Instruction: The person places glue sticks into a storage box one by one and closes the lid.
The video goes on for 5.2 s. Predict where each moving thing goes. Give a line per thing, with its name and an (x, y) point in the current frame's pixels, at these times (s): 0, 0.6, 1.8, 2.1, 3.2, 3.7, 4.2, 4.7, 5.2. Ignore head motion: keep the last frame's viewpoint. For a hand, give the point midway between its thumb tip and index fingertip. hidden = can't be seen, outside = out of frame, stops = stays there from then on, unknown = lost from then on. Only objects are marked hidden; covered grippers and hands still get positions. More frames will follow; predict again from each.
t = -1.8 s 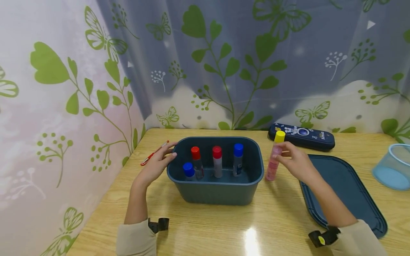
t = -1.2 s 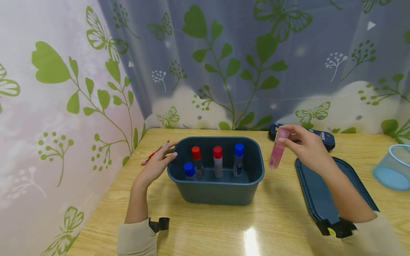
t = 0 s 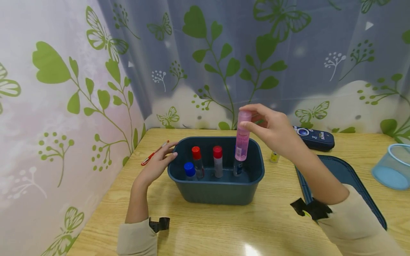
pink translucent glue stick: (243, 136) (224, 147) (215, 168) (214, 171) stops
right hand: (239, 119) (220, 131) (210, 158) (210, 163) (211, 168) (211, 167) (209, 166) (221, 146) (265, 125)

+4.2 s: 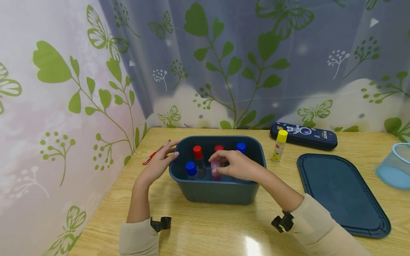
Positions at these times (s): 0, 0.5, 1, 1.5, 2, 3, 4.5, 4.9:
yellow-capped glue stick: (279, 146) (279, 146) (279, 146) (279, 146) (279, 145) (282, 128) (242, 157) (241, 163)
right hand: (210, 165) (222, 146) (267, 124) (279, 131) (277, 134) (280, 112) (239, 140) (238, 148)

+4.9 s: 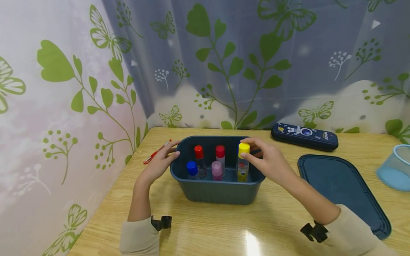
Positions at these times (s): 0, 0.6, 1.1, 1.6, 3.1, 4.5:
yellow-capped glue stick: (243, 163) (240, 169) (240, 172) stops
right hand: (240, 148) (236, 159) (236, 163) (237, 165) (236, 165) (316, 164)

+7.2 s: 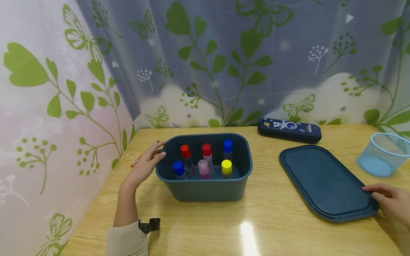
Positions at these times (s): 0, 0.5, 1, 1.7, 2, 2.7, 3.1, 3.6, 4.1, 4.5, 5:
dark blue storage box lid: (327, 182) (326, 179) (327, 176) (327, 174) (327, 174) (329, 173) (332, 165) (329, 154) (324, 130) (311, 117) (291, 116)
right hand: (358, 188) (350, 176) (348, 175) (353, 173) (352, 173) (359, 169) (364, 164) (365, 154) (365, 130) (351, 111) (325, 121)

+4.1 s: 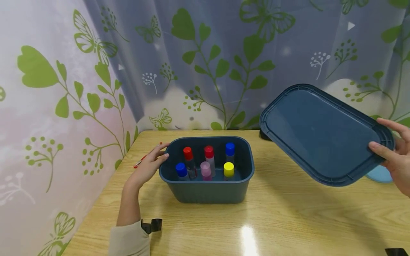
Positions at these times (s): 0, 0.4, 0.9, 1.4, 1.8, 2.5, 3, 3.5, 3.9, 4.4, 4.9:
dark blue storage box lid: (325, 134) (313, 121) (292, 119) (268, 132) (259, 135) (233, 140) (214, 145) (204, 156) (204, 158) (206, 159) (208, 157)
left hand: (172, 148) (172, 148) (172, 148) (169, 143) (178, 134) (185, 138) (170, 143) (162, 153) (162, 154) (165, 158) (168, 157)
right hand: (367, 135) (352, 115) (326, 125) (294, 140) (279, 146) (255, 153) (244, 156) (239, 175) (238, 177) (238, 179) (241, 176)

